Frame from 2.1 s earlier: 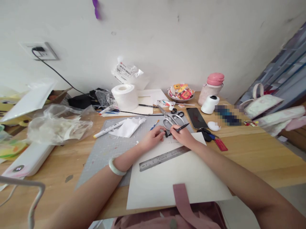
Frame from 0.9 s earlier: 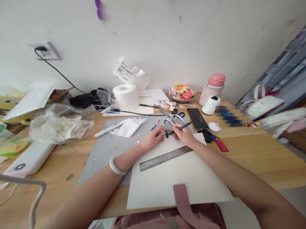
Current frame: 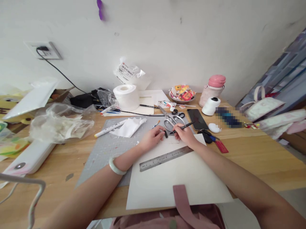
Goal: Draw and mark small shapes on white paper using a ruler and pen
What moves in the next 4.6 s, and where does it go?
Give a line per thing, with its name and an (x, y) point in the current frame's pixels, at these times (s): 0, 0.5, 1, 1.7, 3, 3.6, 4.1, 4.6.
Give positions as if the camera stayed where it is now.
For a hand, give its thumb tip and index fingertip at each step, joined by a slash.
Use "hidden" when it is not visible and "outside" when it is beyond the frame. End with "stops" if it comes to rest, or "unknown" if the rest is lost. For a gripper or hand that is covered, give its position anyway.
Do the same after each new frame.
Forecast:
black pen: (181, 128) (179, 130) (179, 131) (179, 131) (178, 131) (178, 132) (176, 135) (175, 136)
left hand: (164, 132)/(165, 131) (159, 129)/(159, 129) (161, 131)/(160, 132) (160, 132)/(159, 132) (161, 134)/(162, 134) (162, 135)/(162, 135) stops
right hand: (174, 128)/(174, 132) (171, 131)/(171, 134) (170, 131)/(171, 134) (171, 132)/(171, 135) (170, 132)/(170, 135) (170, 133)/(170, 136) (166, 136)/(167, 140) (166, 137)/(166, 141)

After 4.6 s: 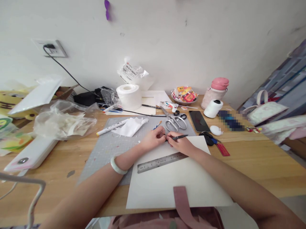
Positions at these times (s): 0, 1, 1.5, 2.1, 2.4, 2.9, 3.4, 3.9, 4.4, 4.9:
black pen: (177, 137) (177, 137) (177, 136) (178, 135) (178, 135) (179, 137) (177, 141) (175, 145) (177, 128) (160, 121)
right hand: (168, 138)/(168, 142) (169, 138)/(170, 141) (169, 137)/(170, 141) (169, 136)/(169, 140) (169, 136)/(169, 140) (169, 138)/(170, 141) (168, 140)/(168, 143) (168, 143)/(169, 146) (169, 128)/(170, 132) (155, 127)/(163, 129)

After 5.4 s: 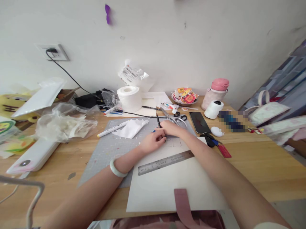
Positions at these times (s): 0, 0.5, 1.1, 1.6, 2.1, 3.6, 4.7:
black pen: (159, 123) (160, 122) (176, 133) stops
black pen cap: (165, 140) (165, 140) (159, 133) (161, 133) stops
left hand: (164, 139)/(163, 142) (164, 139)/(162, 142) (157, 128)/(156, 133) (158, 129)/(157, 135) stops
right hand: (153, 130)/(162, 132) (154, 127)/(162, 130) (166, 136)/(169, 137) stops

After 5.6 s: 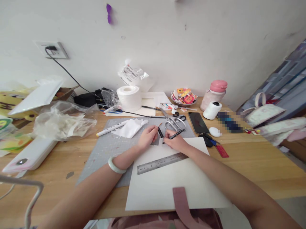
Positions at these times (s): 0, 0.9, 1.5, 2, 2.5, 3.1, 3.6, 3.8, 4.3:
left hand: (159, 128)/(157, 134) (160, 130)/(159, 136) (161, 131)/(159, 137) (162, 132)/(160, 138) stops

